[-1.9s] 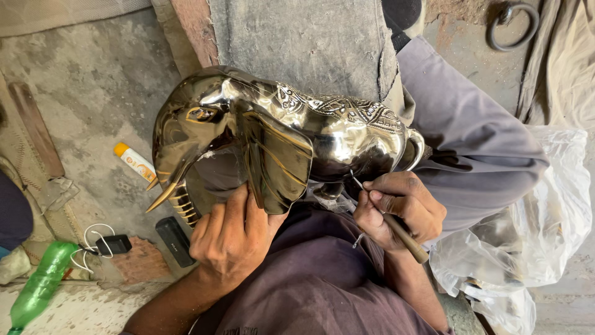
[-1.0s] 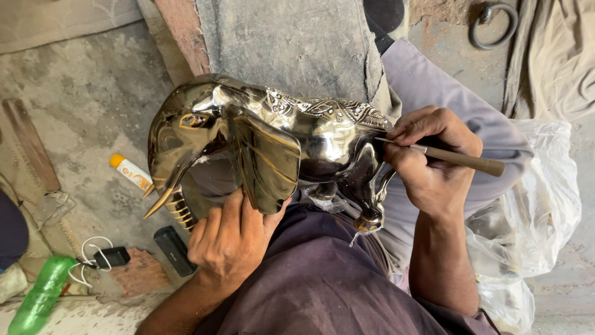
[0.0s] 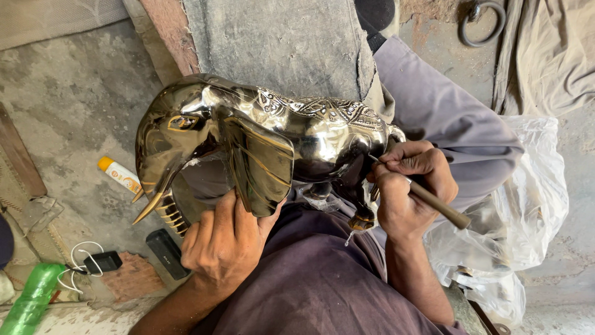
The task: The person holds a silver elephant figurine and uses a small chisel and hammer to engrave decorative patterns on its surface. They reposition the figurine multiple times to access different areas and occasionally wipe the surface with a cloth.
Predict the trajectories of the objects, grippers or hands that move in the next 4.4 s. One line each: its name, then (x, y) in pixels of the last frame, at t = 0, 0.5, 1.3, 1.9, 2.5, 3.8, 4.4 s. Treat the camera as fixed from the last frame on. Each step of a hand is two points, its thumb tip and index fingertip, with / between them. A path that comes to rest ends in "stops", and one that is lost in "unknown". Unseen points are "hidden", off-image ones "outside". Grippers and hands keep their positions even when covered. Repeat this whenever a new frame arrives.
small chisel with brown handle: (420, 192) (390, 220) (363, 224) (400, 186) (402, 186) (408, 189) (398, 194)
left hand: (283, 194)/(236, 201) (282, 194)/(237, 199) (283, 197)/(235, 201) (282, 195)/(238, 198) (278, 195)/(240, 206) (274, 196)/(239, 202) (279, 191)/(247, 194)
right hand: (393, 166)/(400, 169) (369, 181)/(378, 192) (343, 188)/(354, 198) (378, 154)/(390, 159) (371, 156)/(385, 160) (370, 164)/(384, 165) (371, 171)/(381, 173)

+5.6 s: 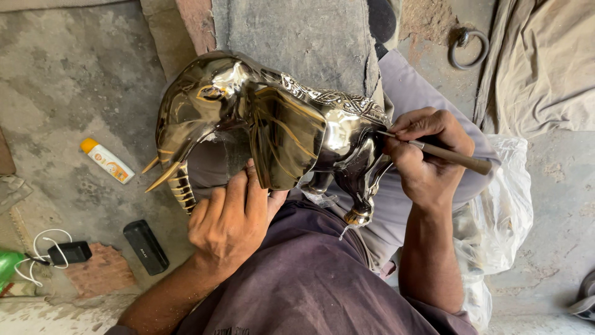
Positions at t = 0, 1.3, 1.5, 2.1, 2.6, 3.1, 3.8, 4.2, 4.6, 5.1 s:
shiny silver elephant figurine: (284, 130) (288, 134) (288, 135) (290, 123) (296, 100) (308, 103) (313, 100) stops
small chisel with brown handle: (435, 152) (413, 196) (400, 203) (423, 180) (400, 131) (405, 108) (417, 134) (411, 157) (403, 168) (418, 142)
left hand: (284, 174)/(246, 162) (287, 187)/(251, 167) (289, 187)/(250, 164) (292, 181)/(253, 156) (299, 161)/(264, 139) (305, 160)/(271, 141) (310, 156)/(276, 145) (312, 154)/(278, 146) (317, 152)/(281, 145) (313, 157)/(279, 146)
right hand: (398, 140)/(407, 139) (392, 169)/(400, 175) (381, 172)/(393, 181) (392, 168)/(399, 165) (359, 126)/(368, 118) (354, 104)/(379, 109) (378, 117)/(391, 122) (371, 135)/(386, 136) (365, 149)/(370, 143) (368, 126)/(389, 121)

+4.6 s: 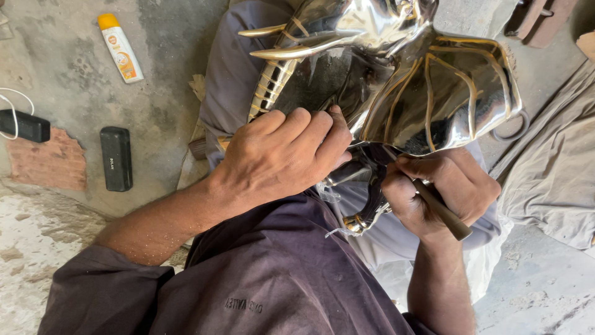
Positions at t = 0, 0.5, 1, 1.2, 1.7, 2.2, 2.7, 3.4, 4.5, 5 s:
small chisel with brown handle: (428, 195) (452, 179) (437, 181) (436, 183) (435, 186) (438, 189) (445, 189) (479, 150) (439, 189) (418, 197)
left hand: (356, 143)/(326, 119) (349, 146)/(325, 119) (348, 141)/(324, 120) (350, 143)/(324, 122) (356, 142)/(326, 122) (348, 132)/(330, 126) (350, 135)/(330, 123) (347, 144)/(325, 114) (351, 141)/(328, 116) (351, 142)/(328, 117)
right hand: (400, 162)/(409, 158) (415, 142)/(432, 148) (396, 144)/(418, 150) (391, 157)/(419, 163) (387, 164)/(420, 172) (393, 190)/(409, 161) (401, 175)/(406, 161) (439, 136)/(452, 152) (409, 149)/(422, 155) (391, 166)/(402, 161)

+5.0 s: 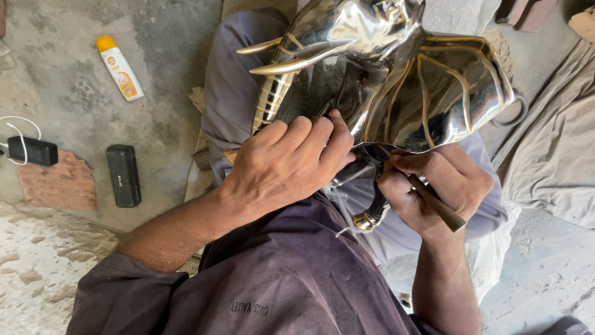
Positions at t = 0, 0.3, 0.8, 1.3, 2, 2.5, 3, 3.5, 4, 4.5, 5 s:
shiny silver elephant figurine: (383, 93) (377, 94) (375, 98) (378, 93) (392, 75) (394, 76) (403, 82) (386, 93) (389, 97) (387, 100) (381, 101)
small chisel with brown handle: (423, 191) (432, 179) (428, 183) (426, 179) (444, 239) (437, 272) (469, 124) (438, 162) (438, 169) (440, 171) (504, 194)
left hand: (353, 142)/(328, 120) (349, 145)/(323, 116) (350, 146)/(322, 118) (347, 145)/(323, 116) (361, 113)/(340, 89) (362, 114)/(343, 90) (370, 121)/(347, 106) (345, 137)/(331, 119) (347, 138)/(329, 126) (346, 136)/(330, 127) (359, 165)/(342, 124)
right hand: (393, 163)/(404, 156) (402, 140)/(424, 151) (387, 149)/(411, 151) (382, 169)/(396, 149) (434, 210)/(439, 218) (428, 239)/(436, 243) (441, 109)/(454, 105) (404, 131)/(423, 138) (400, 147)/(414, 146) (391, 158)/(405, 149) (496, 162)/(487, 152)

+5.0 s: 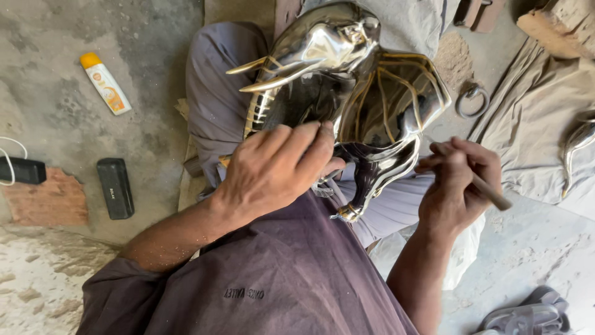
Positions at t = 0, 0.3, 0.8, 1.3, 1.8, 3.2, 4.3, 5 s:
shiny silver elephant figurine: (358, 102) (347, 104) (338, 99) (366, 127) (333, 131) (356, 147) (346, 151) (346, 152)
small chisel with brown handle: (472, 179) (394, 212) (392, 184) (492, 106) (419, 77) (418, 190) (400, 186) (386, 212)
left hand: (343, 162)/(324, 126) (331, 143)/(317, 93) (335, 43)/outside (310, 185)/(290, 122) (287, 173)/(263, 135) (352, 235)/(335, 206) (323, 247)/(302, 218) (326, 247)/(303, 217)
right hand: (463, 151)/(455, 142) (394, 192)/(381, 183) (390, 164)/(373, 162) (497, 65)/(481, 92) (409, 36)/(414, 72) (404, 177)/(413, 173) (377, 167)/(387, 168) (374, 184)/(380, 191)

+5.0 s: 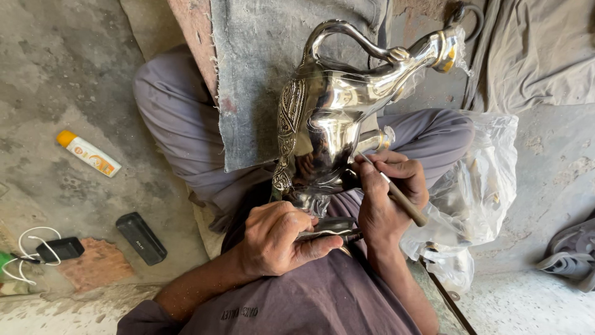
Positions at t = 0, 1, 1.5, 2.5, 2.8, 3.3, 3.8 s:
shiny silver elephant figurine: (330, 144) (335, 142) (335, 140) (341, 126) (321, 125) (312, 132) (305, 131)
small chisel with brown handle: (393, 190) (381, 202) (381, 204) (382, 190) (470, 138) (404, 92) (420, 102)
left hand: (339, 248)/(308, 225) (349, 250)/(314, 230) (356, 250)/(318, 234) (361, 235)/(329, 217) (320, 184)/(298, 147) (313, 145)/(292, 131) (321, 173)/(297, 151)
right hand: (372, 164)/(381, 169) (356, 176)/(369, 181) (351, 183)/(363, 184) (348, 184)/(357, 184) (440, 130)/(445, 118) (364, 90)/(374, 81) (378, 98)/(394, 95)

